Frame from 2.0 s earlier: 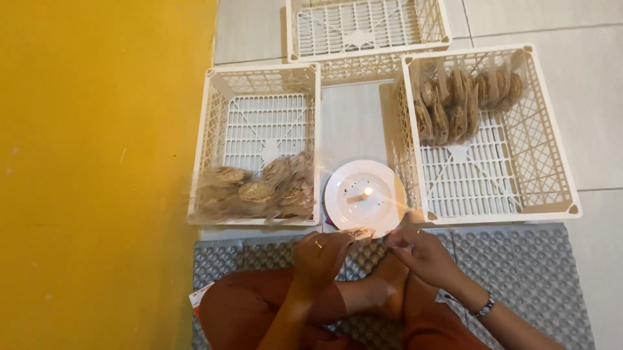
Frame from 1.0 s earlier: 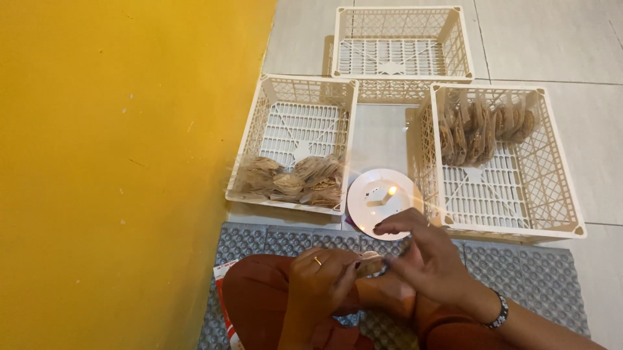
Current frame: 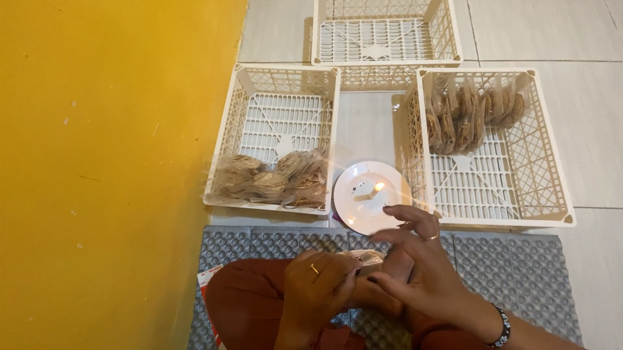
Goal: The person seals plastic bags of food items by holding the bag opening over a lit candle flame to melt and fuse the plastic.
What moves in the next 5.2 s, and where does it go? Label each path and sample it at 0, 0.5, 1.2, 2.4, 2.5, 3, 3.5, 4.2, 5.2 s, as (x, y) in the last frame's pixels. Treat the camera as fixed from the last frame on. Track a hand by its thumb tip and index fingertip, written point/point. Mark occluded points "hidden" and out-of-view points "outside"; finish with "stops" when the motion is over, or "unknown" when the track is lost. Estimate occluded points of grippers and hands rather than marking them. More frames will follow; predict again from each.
clear plastic bag of brown crackers: (367, 262) (369, 261) (368, 257) (370, 253) (372, 255) (377, 251) (372, 250) (376, 249) (380, 252)
left hand: (352, 272)/(354, 265) (356, 270)/(359, 263) (357, 266)/(359, 262) (366, 265)/(365, 262) (367, 267)/(365, 265) (367, 267)/(366, 263) (367, 265)/(367, 258) (371, 262)/(371, 258) (373, 256)/(372, 250)
right hand: (375, 279)/(372, 243) (373, 292)/(372, 249) (367, 275)/(371, 246) (377, 264)/(370, 255) (377, 265)/(370, 259) (373, 266)/(366, 257) (379, 265)/(371, 255) (381, 259)/(387, 262) (394, 248)/(386, 248)

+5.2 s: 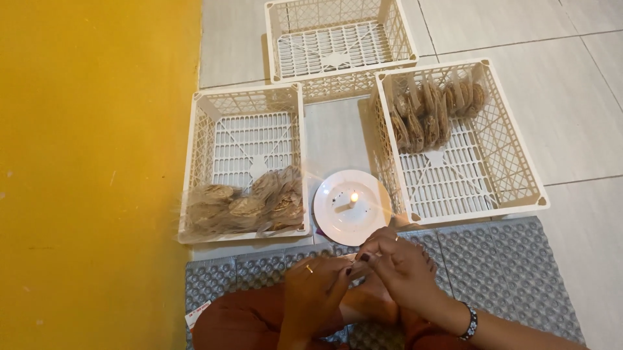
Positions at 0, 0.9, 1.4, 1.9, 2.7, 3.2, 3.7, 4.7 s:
clear plastic bag of brown crackers: (356, 266) (374, 240) (373, 228) (370, 219) stops
left hand: (349, 272)/(348, 267) (369, 223)/(370, 221) (362, 208)/(365, 210) (358, 208)/(360, 210) (357, 203)/(359, 206) stops
right hand: (370, 259)/(363, 261) (381, 219)/(372, 221) (376, 206)/(373, 210) (373, 195)/(372, 201) (373, 193)/(371, 198) stops

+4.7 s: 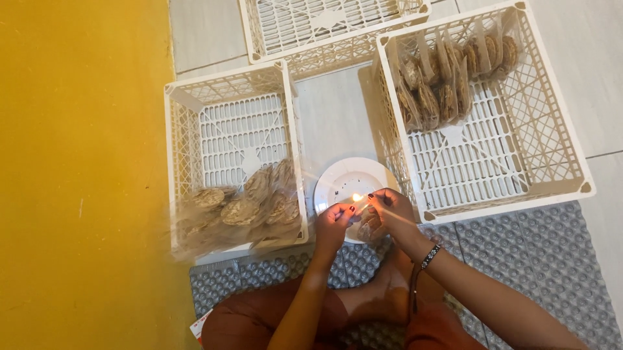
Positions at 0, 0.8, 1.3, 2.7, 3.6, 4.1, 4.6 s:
clear plastic bag of brown crackers: (367, 224) (364, 228) (356, 248) (353, 287) (358, 286) (359, 284) (359, 273)
left hand: (354, 208)/(356, 211) (349, 215)/(352, 216) (349, 254)/(350, 248) (351, 299)/(354, 290) (353, 297)/(355, 289) (354, 295)/(355, 286) (356, 284)/(360, 273)
right hand: (373, 194)/(371, 199) (367, 205)/(365, 209) (370, 257)/(363, 237) (363, 314)/(365, 275) (374, 299)/(372, 270) (369, 314)/(376, 241) (377, 275)/(368, 270)

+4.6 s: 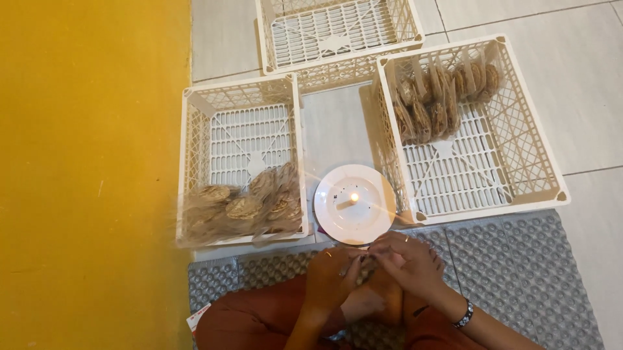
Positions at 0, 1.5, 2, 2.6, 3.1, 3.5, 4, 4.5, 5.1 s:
clear plastic bag of brown crackers: (362, 255) (362, 223) (362, 221) (363, 222) (365, 221) (362, 221) (360, 221) (359, 222) (361, 228)
left hand: (359, 264)/(363, 254) (342, 212)/(343, 209) (343, 210)/(344, 207) (345, 209)/(345, 207) (346, 209)/(346, 207) (344, 209)/(344, 207) (341, 212)/(341, 208) (341, 211)/(340, 209) (342, 224)/(344, 222)
right hand: (379, 258)/(371, 253) (375, 198)/(381, 191) (375, 196)/(381, 189) (376, 196)/(384, 189) (378, 196)/(387, 190) (376, 197)/(385, 189) (375, 199)/(382, 189) (372, 199)/(380, 190) (371, 207)/(372, 207)

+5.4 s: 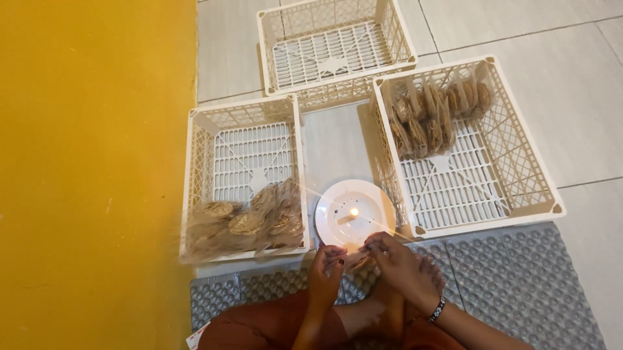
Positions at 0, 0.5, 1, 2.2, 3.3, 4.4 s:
clear plastic bag of brown crackers: (357, 260) (347, 284) (360, 300) (359, 306) (365, 303) (360, 303)
left hand: (341, 266)/(342, 251) (330, 301)/(324, 270) (368, 313)/(356, 280) (383, 333)/(330, 272) (357, 306)/(357, 305) (368, 311)/(338, 312)
right hand: (371, 250)/(366, 245) (379, 266)/(369, 265) (388, 289)/(381, 289) (384, 292)/(377, 292) (382, 291)/(375, 289) (388, 290)/(379, 285)

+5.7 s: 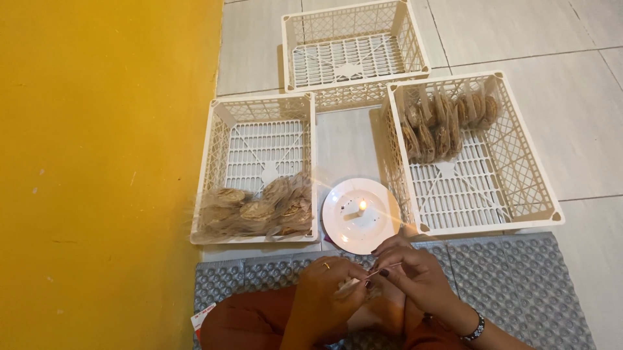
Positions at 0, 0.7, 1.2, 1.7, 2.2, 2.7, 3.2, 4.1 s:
clear plastic bag of brown crackers: (370, 282) (372, 262) (379, 239) (385, 228) (384, 223) (383, 223) stops
left hand: (362, 290)/(361, 280) (364, 248)/(363, 245) (370, 228)/(369, 228) (369, 220)/(369, 220) (368, 213)/(368, 213) (365, 212)/(366, 213) (361, 215)/(362, 215) (358, 218)/(359, 219)
right hand: (387, 273)/(379, 272) (389, 240)/(383, 238) (383, 217)/(383, 219) (389, 202)/(388, 204) (389, 197)/(388, 199) (388, 195)/(388, 198) (387, 196)/(386, 199) (383, 199)/(381, 202)

